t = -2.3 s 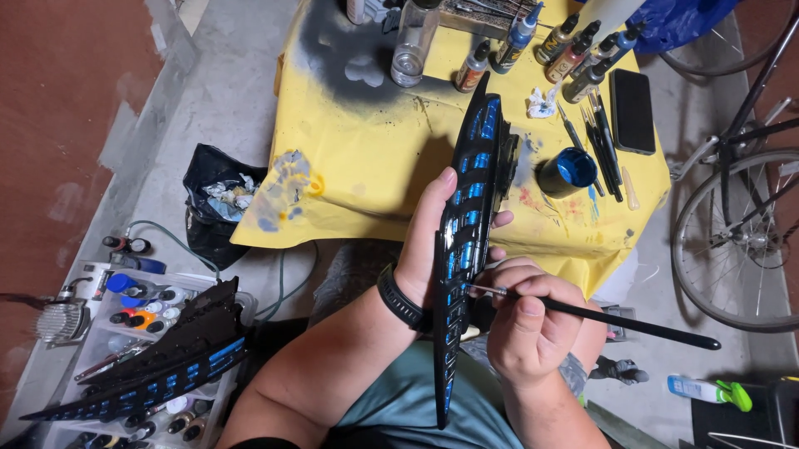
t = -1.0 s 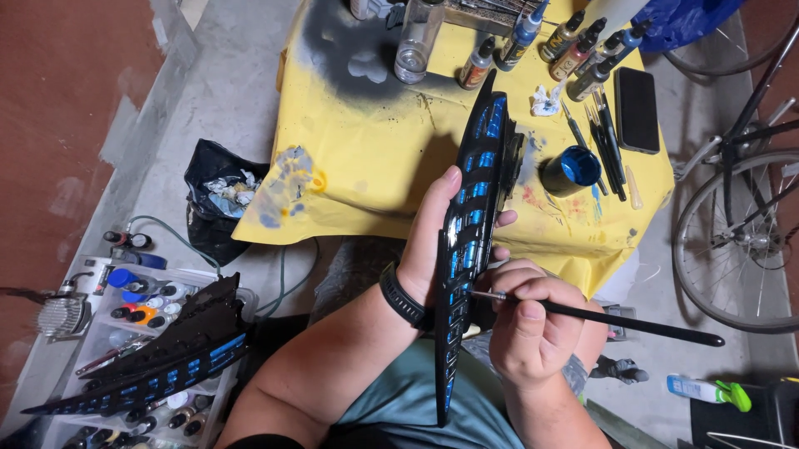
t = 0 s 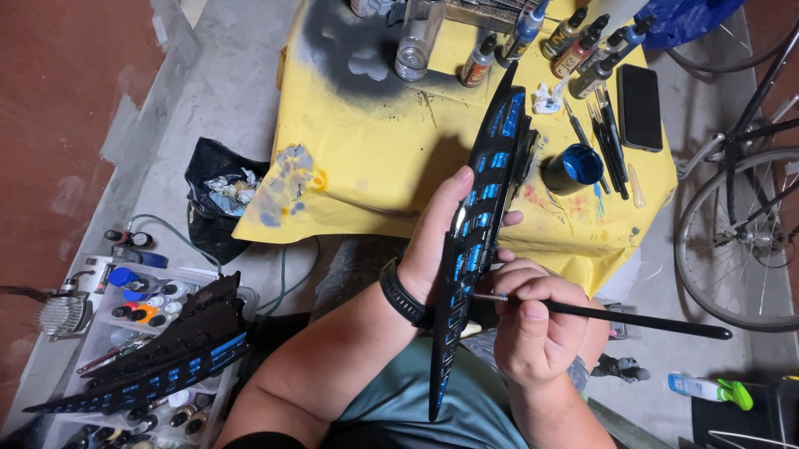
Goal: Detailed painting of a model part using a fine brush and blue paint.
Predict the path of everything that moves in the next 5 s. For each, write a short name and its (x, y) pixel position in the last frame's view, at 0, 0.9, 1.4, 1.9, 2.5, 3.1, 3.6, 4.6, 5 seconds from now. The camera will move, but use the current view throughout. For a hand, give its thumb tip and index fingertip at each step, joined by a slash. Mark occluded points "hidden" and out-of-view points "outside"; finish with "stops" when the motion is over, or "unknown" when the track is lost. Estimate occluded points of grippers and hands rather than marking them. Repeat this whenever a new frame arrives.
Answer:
black and blue model part: (477, 227) (477, 228) (477, 228) (477, 228) (477, 228) (478, 227) (479, 226) (432, 174) (424, 158)
fine black paintbrush: (599, 314) (599, 312) (597, 309) (596, 308) (600, 305) (599, 305) (600, 307) (699, 211) (630, 158)
left hand: (463, 169)/(509, 187) (463, 171)/(509, 190) (463, 172)/(509, 190) (463, 172)/(509, 192) (464, 173)/(509, 194) (462, 172)/(509, 192) (462, 171)/(512, 192) (382, 150)/(475, 151) (375, 153)/(457, 138)
right hand: (534, 306)/(526, 298) (534, 304)/(523, 301) (534, 303)/(524, 297) (532, 302)/(522, 299) (539, 302)/(531, 299) (535, 299)/(527, 293) (535, 301)/(527, 295) (669, 193)/(663, 191) (608, 158)/(603, 158)

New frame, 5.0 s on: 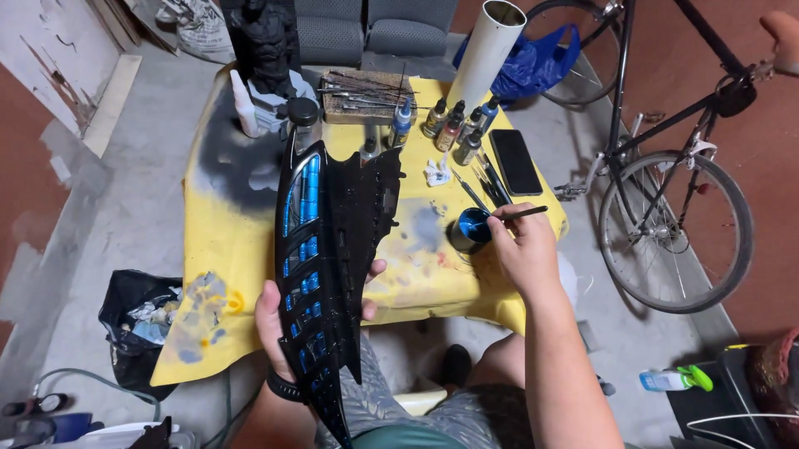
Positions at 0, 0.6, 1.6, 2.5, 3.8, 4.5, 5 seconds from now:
black and blue model part: (322, 272) (326, 271) (354, 321) (357, 318) (261, 302) stops
fine black paintbrush: (512, 216) (556, 243) (481, 394) (475, 410) outside stops
left hand: (271, 282)/(350, 244) (279, 272)/(340, 234) (314, 271)/(380, 274) (317, 273)/(381, 275) (206, 320)/(260, 254) stops
right hand: (495, 220)/(492, 220) (523, 234)/(525, 235) (447, 410)/(438, 396) (427, 420)/(424, 402) (389, 448)/(391, 425) (384, 442)/(385, 420) (381, 439)/(383, 418)

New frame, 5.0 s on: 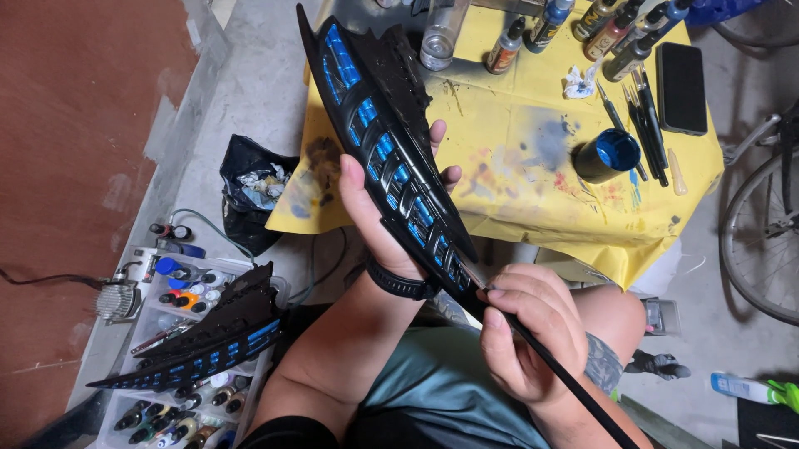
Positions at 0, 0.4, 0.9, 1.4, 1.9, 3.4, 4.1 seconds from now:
black and blue model part: (393, 161) (394, 160) (394, 160) (395, 160) (396, 160) (483, 203) (483, 206)
fine black paintbrush: (544, 357) (543, 356) (543, 355) (544, 357) (544, 360) (601, 273) (592, 278)
left hand: (344, 160)/(402, 115) (346, 161)/(403, 115) (347, 162)/(405, 116) (347, 161)/(406, 116) (348, 162)/(408, 118) (463, 145)/(504, 157) (474, 143)/(505, 164)
right hand: (491, 313)/(495, 296) (491, 313)/(492, 296) (491, 311)/(492, 293) (488, 312)/(489, 294) (488, 313)/(489, 298) (557, 285)/(538, 279) (540, 284)/(521, 283)

